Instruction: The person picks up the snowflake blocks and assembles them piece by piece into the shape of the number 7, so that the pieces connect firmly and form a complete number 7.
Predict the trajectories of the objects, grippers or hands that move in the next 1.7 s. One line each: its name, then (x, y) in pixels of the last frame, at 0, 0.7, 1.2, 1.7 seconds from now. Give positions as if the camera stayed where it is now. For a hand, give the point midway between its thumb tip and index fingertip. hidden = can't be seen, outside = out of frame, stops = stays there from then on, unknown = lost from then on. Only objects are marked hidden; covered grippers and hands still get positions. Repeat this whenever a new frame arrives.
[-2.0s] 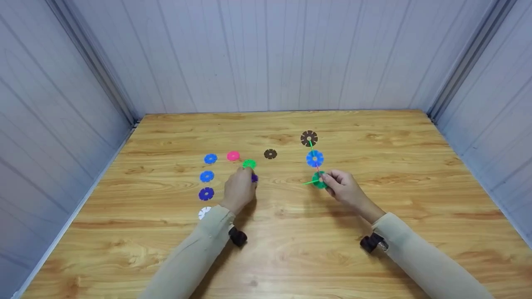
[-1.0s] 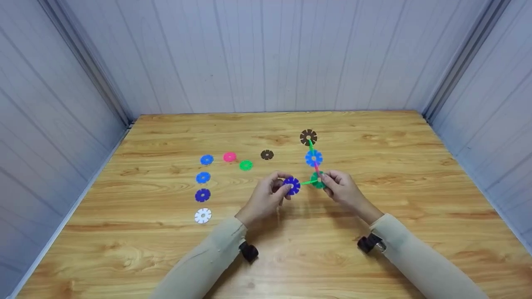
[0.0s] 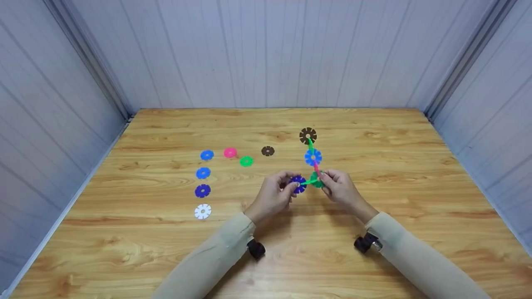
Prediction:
multicolored snowflake block chain: (313, 157) (300, 149) (302, 153) (308, 150)
dark blue snowflake block: (298, 184) (301, 181) (305, 185) (314, 182)
left hand: (297, 179) (297, 176) (288, 183) (230, 199)
right hand: (317, 176) (304, 184) (309, 189) (314, 185)

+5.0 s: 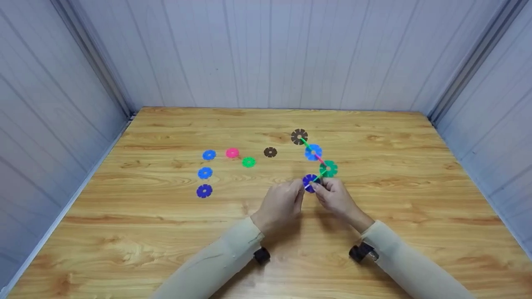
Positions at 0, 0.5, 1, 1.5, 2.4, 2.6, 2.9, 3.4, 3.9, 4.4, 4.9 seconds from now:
dark blue snowflake block: (311, 183) (313, 179) (317, 179) (317, 178) (319, 175) (317, 175) stops
dark blue snowflake block: (205, 191) (205, 191) (205, 191) (205, 191) (227, 191) (245, 184) (269, 188) (292, 193) (296, 194) stops
left hand: (298, 191) (295, 188) (246, 182) (212, 180) (227, 185) (244, 181) (266, 181) (288, 188) (291, 188) (294, 186) (277, 182)
right hand: (310, 186) (314, 183) (317, 183) (319, 182) (319, 179) (319, 179) stops

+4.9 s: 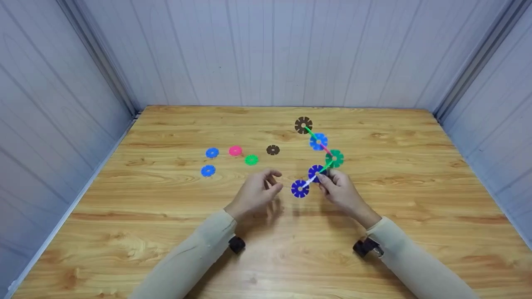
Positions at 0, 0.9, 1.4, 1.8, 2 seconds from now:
left hand: (279, 179) (206, 166) (209, 165) (209, 167) (213, 167)

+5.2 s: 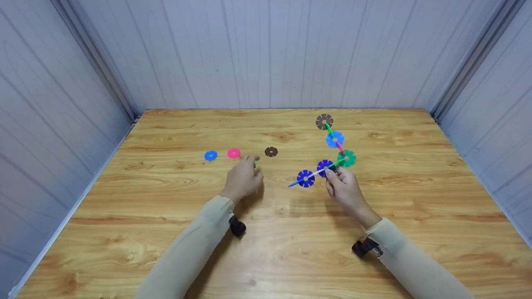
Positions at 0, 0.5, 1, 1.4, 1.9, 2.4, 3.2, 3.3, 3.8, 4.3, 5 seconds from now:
multicolored snowflake block chain: (335, 140) (335, 140) (337, 139) (345, 137) (343, 137) (340, 138) (341, 133) (341, 132) (342, 131) (351, 131) (350, 131)
dark blue snowflake block: (325, 169) (326, 168) (327, 167) (334, 163) (332, 164) (330, 166) (334, 162) (335, 162) (339, 161) (348, 160) (347, 160)
white snowflake block: (316, 173) (316, 173) (317, 171) (324, 167) (322, 168) (320, 171) (324, 168) (325, 169) (330, 169) (338, 166) (338, 166)
dark blue snowflake block: (306, 179) (306, 178) (307, 176) (312, 171) (311, 173) (310, 175) (313, 174) (315, 175) (321, 175) (329, 172) (328, 172)
light blue snowflake block: (294, 184) (294, 184) (296, 182) (300, 176) (300, 177) (298, 181) (302, 181) (305, 181) (312, 182) (319, 180) (319, 180)
bright green snowflake block: (253, 163) (250, 161) (263, 170) (277, 177) (285, 184) (286, 185) (291, 185) (294, 187) (301, 188) (310, 185) (308, 186)
left hand: (257, 164) (247, 161) (261, 167) (274, 174) (284, 178) (284, 180) (290, 182) (292, 182) (298, 187) (246, 164) (209, 155)

